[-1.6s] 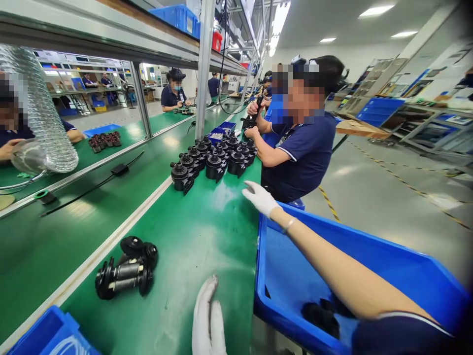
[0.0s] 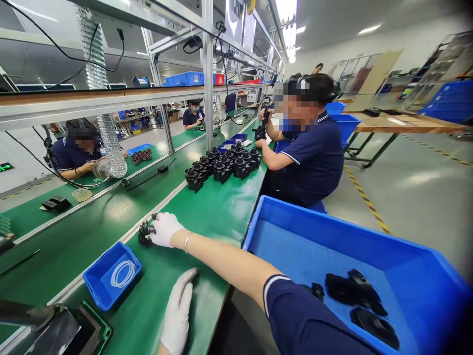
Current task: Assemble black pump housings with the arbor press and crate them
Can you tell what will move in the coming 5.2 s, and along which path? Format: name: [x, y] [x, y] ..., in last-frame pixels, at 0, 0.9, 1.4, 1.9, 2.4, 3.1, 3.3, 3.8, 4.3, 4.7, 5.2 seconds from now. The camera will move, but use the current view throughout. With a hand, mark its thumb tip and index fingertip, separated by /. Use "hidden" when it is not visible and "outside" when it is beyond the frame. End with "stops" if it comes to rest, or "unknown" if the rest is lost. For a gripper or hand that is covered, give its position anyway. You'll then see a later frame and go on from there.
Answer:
black impeller rotor with metal shaft: hidden [145, 234] [134, 328] [126, 341] [121, 337] [122, 354] [123, 347] outside outside [92, 354] outside
left hand: [188, 285]/[194, 274] [172, 300]/[176, 283] [114, 352]/[135, 322] outside/[120, 341] outside/[111, 344] outside outside outside outside outside outside
right hand: [148, 237]/[154, 229] [142, 240]/[147, 237] outside/[101, 332] outside/[118, 313] [123, 348]/[122, 309] [138, 353]/[119, 349] [135, 346]/[117, 342] outside outside/[101, 347] outside/[104, 327] outside/[103, 331]

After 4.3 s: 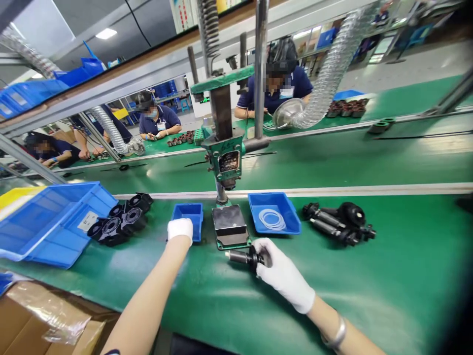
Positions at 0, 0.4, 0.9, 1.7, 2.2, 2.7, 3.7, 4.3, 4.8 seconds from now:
black impeller rotor with metal shaft: [248, 258] [254, 253] [255, 256] [287, 238] [286, 239] [261, 253] stops
small black bushing: [196, 237] [209, 241] [229, 247] [241, 249] [248, 251] [235, 246] [242, 245] [245, 247] [246, 243]
left hand: [196, 224]/[191, 224] [206, 242]/[206, 238] [228, 244]/[230, 242] [304, 284]/[289, 280] [242, 245]/[247, 254] [236, 241]/[233, 242] [246, 258]/[235, 227] [254, 260]/[242, 246] [260, 268]/[263, 270]
right hand: [256, 266]/[256, 255] [259, 257]/[265, 247] [264, 264]/[269, 252] [294, 251]/[304, 241] [295, 247]/[304, 237] [275, 266]/[276, 250] [275, 267]/[287, 258] [288, 266]/[280, 251] [281, 258]/[274, 250]

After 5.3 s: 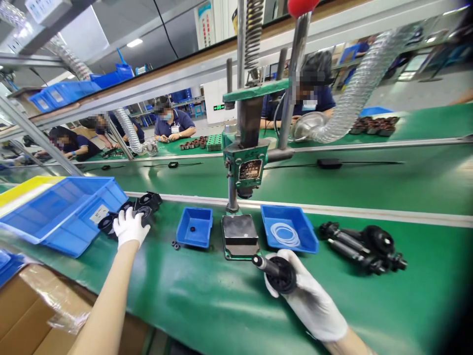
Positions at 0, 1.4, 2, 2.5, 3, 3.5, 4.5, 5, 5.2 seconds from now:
black impeller rotor with metal shaft: [276, 272] [278, 270] [283, 269] [302, 282] [263, 310] [270, 320] [252, 284] stops
small black bushing: [257, 260] [259, 258] [263, 256] [274, 266] hidden hidden hidden hidden hidden
black pump housing: [127, 219] [227, 280] [215, 282] [235, 300] [222, 305] [244, 316] [250, 293] stops
left hand: [149, 221]/[143, 213] [230, 294]/[217, 260] [219, 288]/[214, 264] [239, 294]/[235, 290] [210, 284]/[216, 273] [228, 303]/[234, 291] [264, 324]/[236, 252] [265, 322]/[233, 250] [264, 320]/[234, 253]
right hand: [295, 272]/[281, 263] [296, 277]/[290, 264] [298, 275]/[294, 261] [329, 295]/[322, 274] [279, 332]/[281, 308] [275, 339]/[274, 315] [247, 308]/[241, 266] [246, 306]/[238, 261] [281, 306]/[268, 282]

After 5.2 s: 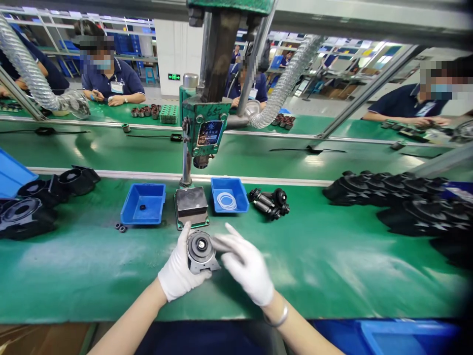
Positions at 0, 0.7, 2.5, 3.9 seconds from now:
black impeller rotor with metal shaft: [200, 244] [209, 242] [208, 239] [211, 238]
black pump housing: [201, 253] [205, 257] [209, 248] [211, 244]
left hand: [209, 269]/[186, 221] [212, 276]/[196, 230] [216, 262]/[196, 220] [217, 254]/[204, 223]
right hand: [223, 255]/[215, 240] [203, 272]/[196, 247] [245, 234]/[233, 222] [221, 242]/[216, 221]

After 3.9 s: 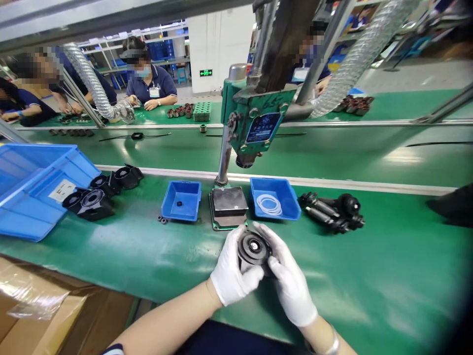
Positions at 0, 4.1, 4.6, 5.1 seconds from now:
black pump housing: [253, 253] [243, 252] [244, 255] [246, 252]
left hand: [261, 266]/[245, 228] [247, 271]/[233, 223] [247, 270]/[233, 223] [254, 269]/[234, 223]
right hand: [266, 254]/[259, 228] [277, 251]/[265, 232] [315, 253]/[292, 257] [250, 261]/[250, 232]

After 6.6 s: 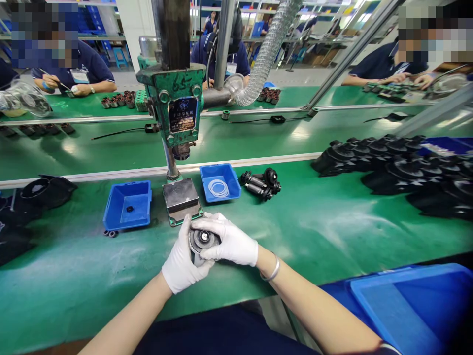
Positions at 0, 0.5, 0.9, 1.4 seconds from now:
black impeller rotor with metal shaft: [204, 237] [205, 232] [207, 229] [247, 235]
black pump housing: [202, 246] [206, 241] [208, 237] [235, 234]
left hand: [211, 258]/[188, 215] [211, 255]/[190, 213] [218, 251]/[190, 216] [175, 248]/[163, 221]
right hand: [200, 260]/[190, 225] [242, 230]/[229, 232] [214, 263]/[209, 239] [229, 260]/[221, 248]

